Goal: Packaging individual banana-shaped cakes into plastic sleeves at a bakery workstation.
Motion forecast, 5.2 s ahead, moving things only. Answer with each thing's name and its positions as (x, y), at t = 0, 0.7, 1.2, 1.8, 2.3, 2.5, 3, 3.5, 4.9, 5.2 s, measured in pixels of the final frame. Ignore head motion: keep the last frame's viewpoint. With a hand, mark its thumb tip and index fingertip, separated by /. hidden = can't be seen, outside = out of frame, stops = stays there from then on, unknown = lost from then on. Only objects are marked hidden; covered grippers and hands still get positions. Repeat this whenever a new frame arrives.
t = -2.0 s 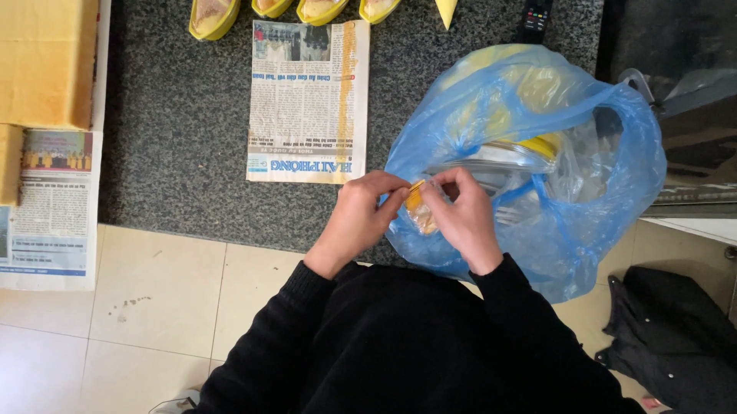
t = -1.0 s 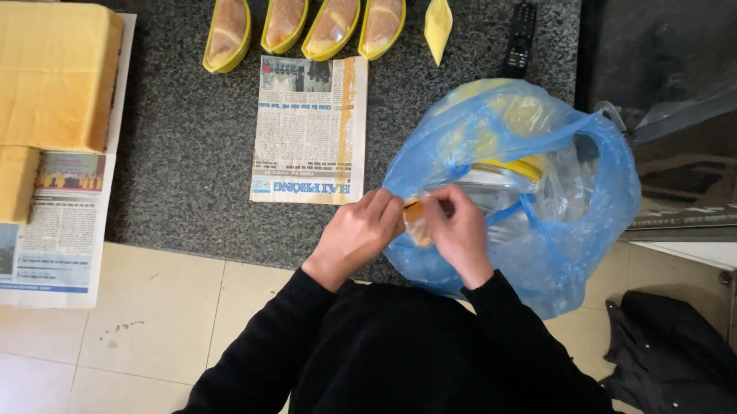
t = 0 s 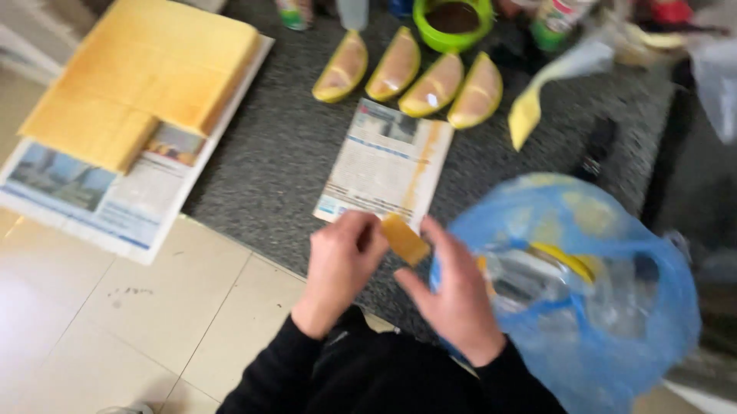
banana-shaped cake in yellow case: (342, 68) (342, 68) (342, 68) (342, 68) (342, 68) (342, 68) (335, 58) (303, 134) (251, 96) (251, 96)
stack of flat yellow and white label sleeves: (403, 238) (212, 154) (69, 151) (192, 107) (231, 83) (228, 65) (215, 77) (217, 104) (121, 48) (121, 48)
left hand: (376, 230)/(375, 229) (242, 167)/(247, 166) (154, 181)/(167, 165) (235, 150)/(227, 132) (266, 132)/(256, 114) (267, 116)/(262, 102) (246, 144)/(243, 127) (245, 152)/(242, 135) (262, 153)/(262, 116) (247, 144)/(246, 97)
right hand: (403, 269)/(426, 224) (279, 192)/(273, 155) unknown

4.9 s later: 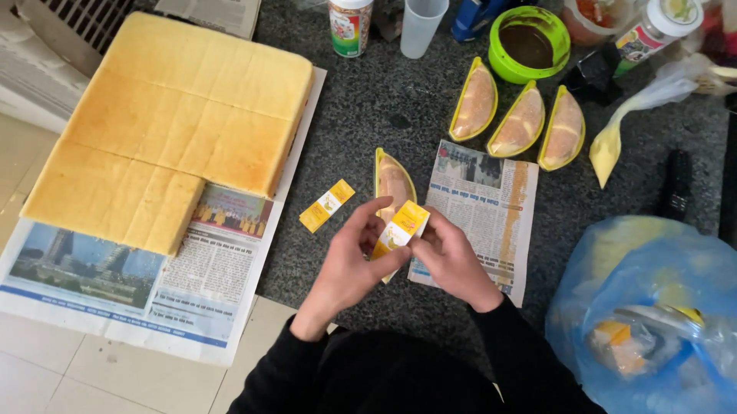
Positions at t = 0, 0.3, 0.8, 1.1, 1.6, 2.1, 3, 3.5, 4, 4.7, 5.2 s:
banana-shaped cake in yellow case: (394, 190) (394, 190) (394, 190) (394, 190) (394, 190) (376, 195) (393, 258) (383, 254) (392, 252) (400, 240) (391, 158)
yellow and white label sleeve: (400, 230) (386, 237) (401, 215) (406, 245) (336, 221) (306, 216) (368, 226) (371, 229) (392, 238) (405, 238) (396, 153)
stack of flat yellow and white label sleeves: (327, 205) (327, 205) (327, 205) (327, 205) (327, 205) (327, 205) (327, 205) (327, 205) (327, 205) (327, 205) (331, 176)
left hand: (410, 258)/(388, 203) (406, 257)/(387, 193) (419, 258)/(412, 203) (431, 290)/(395, 187) (371, 242)/(312, 180) (291, 225)/(289, 183) (365, 250)/(345, 169) (381, 241)/(348, 182) (404, 244)/(379, 200) (359, 221)/(366, 193) (339, 212)/(329, 190)
right hand: (407, 235)/(398, 210) (408, 240)/(401, 213) (416, 218)/(404, 221) (415, 221)/(403, 235) (409, 201)/(423, 197) (373, 201)/(403, 206) (415, 253)/(394, 234) (403, 248)/(400, 222) (419, 238)/(411, 218) (424, 225)/(408, 221) (400, 147)/(408, 158)

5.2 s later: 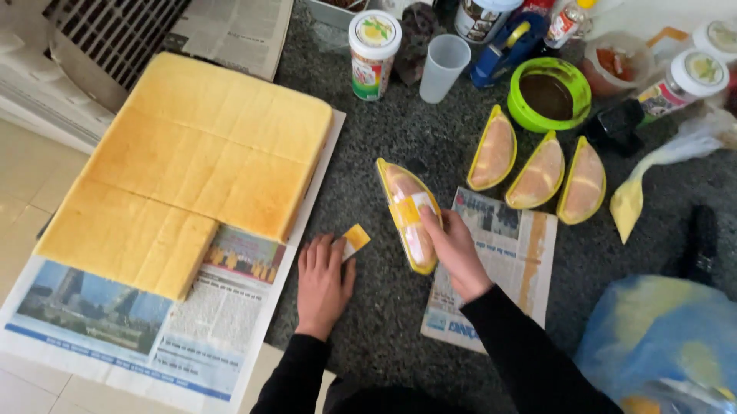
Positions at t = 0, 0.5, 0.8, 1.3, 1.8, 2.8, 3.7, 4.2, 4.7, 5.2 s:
banana-shaped cake in yellow case: (410, 215) (379, 159) stops
banana-shaped cake in yellow case: (494, 149) (494, 149) (494, 149) (485, 145) (459, 195) (412, 325) (412, 325) (412, 325) (402, 284) (394, 295)
yellow and white label sleeve: (415, 208) (380, 155) stops
yellow and white label sleeve: hidden hidden hidden hidden hidden (429, 307) (422, 292) (431, 338) (328, 301) (305, 292)
stack of flat yellow and white label sleeves: (350, 243) (354, 227) (360, 232) (361, 230) (352, 240) (343, 281) stops
left hand: (353, 263)/(344, 241) (354, 255)/(345, 235) (355, 256)/(346, 236) (356, 256)/(346, 236) (351, 258)/(344, 240) (430, 330)/(418, 292) (415, 304)/(419, 282) (464, 400)/(408, 264) (364, 314)/(295, 256) (295, 291)/(279, 251)
right hand: (420, 206)/(426, 212) (383, 155)/(396, 170) (464, 163)/(470, 168) (485, 136)/(519, 145) (452, 186)/(480, 187) (415, 312)/(412, 268) (431, 289)/(412, 297) (432, 293)/(432, 319) (406, 274)/(428, 268) (387, 282)/(415, 271)

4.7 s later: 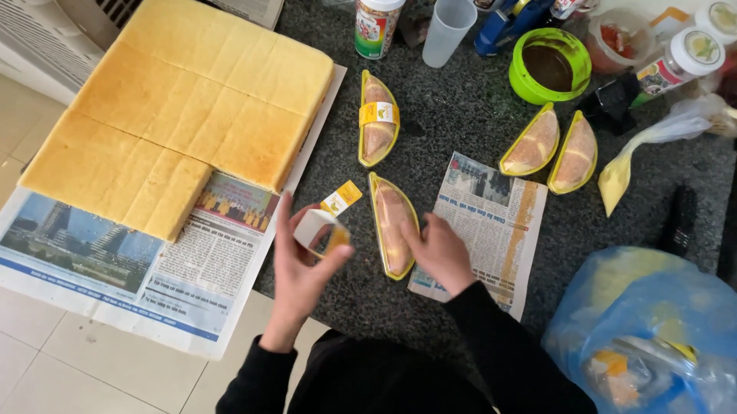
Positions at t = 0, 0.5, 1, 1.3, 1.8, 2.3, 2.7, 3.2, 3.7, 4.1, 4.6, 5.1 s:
banana-shaped cake in yellow case: (394, 225) (386, 233) (380, 273) (380, 271) (384, 267) (385, 265) (396, 253) (436, 129) (417, 113) stops
yellow and white label sleeve: (321, 233) (299, 225) (346, 224) (361, 234) (388, 248) (395, 256) (401, 253) (438, 126) (419, 112) stops
yellow and white label sleeve: hidden hidden hidden hidden hidden hidden hidden hidden hidden hidden (373, 209) (407, 245)
left hand: (355, 252)/(289, 197) (288, 226)/(273, 193) (330, 235)/(332, 169) (348, 240)/(339, 172) (383, 255)/(364, 193) (397, 262)/(375, 203) (373, 241)/(380, 210) (344, 209)/(332, 186) (344, 203)/(333, 184) (342, 208)/(335, 191) (368, 230)/(357, 209) (405, 266)/(392, 224)
right hand: (398, 225)/(419, 225) (379, 229)/(406, 225) (402, 258)/(378, 245) (398, 261)/(383, 249) (409, 263)/(407, 227) (419, 254)/(414, 232) (419, 251)/(408, 227) (443, 125)/(451, 135) (423, 107)/(430, 121) (430, 163)/(433, 160) (397, 232)/(397, 212) (412, 257)/(408, 221)

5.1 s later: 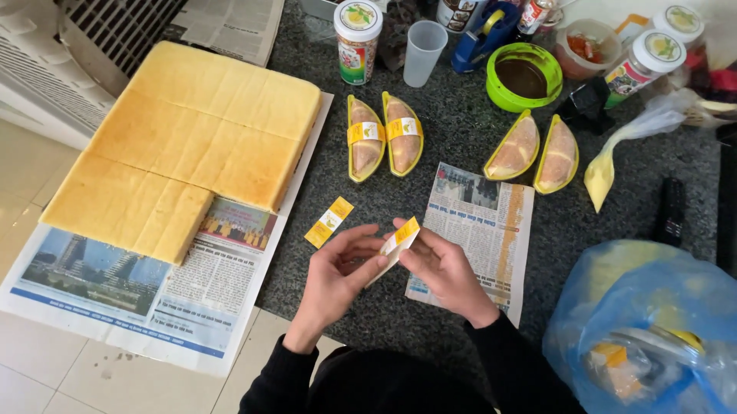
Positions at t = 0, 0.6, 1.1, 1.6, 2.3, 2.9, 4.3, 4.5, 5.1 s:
banana-shaped cake in yellow case: (514, 148) (514, 148) (514, 148) (514, 148) (506, 139) (507, 141) (378, 257) (380, 257) (386, 259)
yellow and white label sleeve: (395, 245) (400, 227) (418, 257) (363, 230) (362, 212) (347, 226) (373, 236) (389, 245) (400, 254)
left hand: (393, 264)/(379, 226) (399, 252)/(393, 223) (443, 312)/(405, 203) (367, 233)/(339, 194) (351, 210)/(347, 180) (335, 226)/(330, 194) (378, 247)/(351, 187) (390, 253)/(363, 195) (408, 259)/(388, 207)
right hand: (400, 255)/(395, 223) (404, 241)/(398, 245) (421, 234)/(416, 254) (511, 156)/(517, 163) (500, 130)/(512, 158) (513, 130)/(516, 149) (406, 264)/(397, 240) (412, 265)/(408, 236) (422, 258)/(417, 243)

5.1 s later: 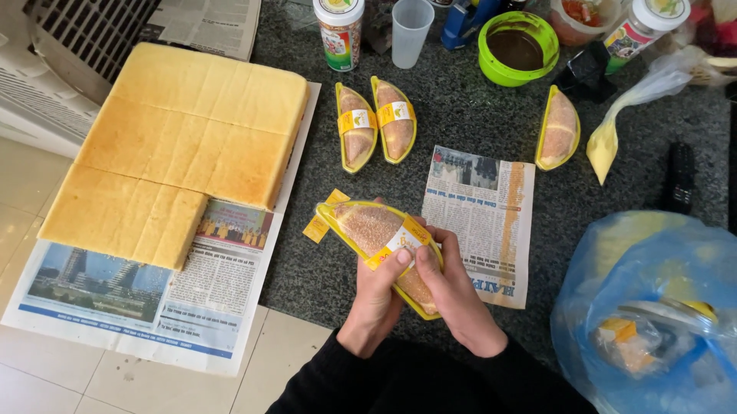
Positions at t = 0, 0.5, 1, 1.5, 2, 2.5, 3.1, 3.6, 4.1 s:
banana-shaped cake in yellow case: (386, 251) (435, 207) (436, 102) (431, 105) stops
banana-shaped cake in yellow case: (557, 129) (557, 129) (557, 129) (557, 129) (557, 129) (553, 127) (402, 225) (373, 236) (367, 237)
yellow and white label sleeve: (400, 245) (437, 207) (437, 96) (431, 100) stops
stack of flat yellow and white label sleeves: (324, 217) (324, 217) (333, 210) (333, 209) (329, 204) (326, 205) (331, 205) (322, 224) (402, 217)
left hand: (406, 251)/(384, 198) (353, 220)/(331, 195) (345, 203)/(330, 185) (342, 204)/(331, 186) (338, 211)/(327, 191) (338, 208)/(329, 190) (322, 225)/(318, 197) (313, 228)/(312, 217) (393, 253)/(378, 209)
right hand: (422, 248)/(416, 232) (462, 202)/(435, 202) (441, 92)/(448, 110) (456, 116)/(471, 116) (571, 139)/(590, 145) (549, 124)/(571, 138) (406, 220)/(426, 211) (384, 235)/(401, 216) (390, 239)/(391, 204)

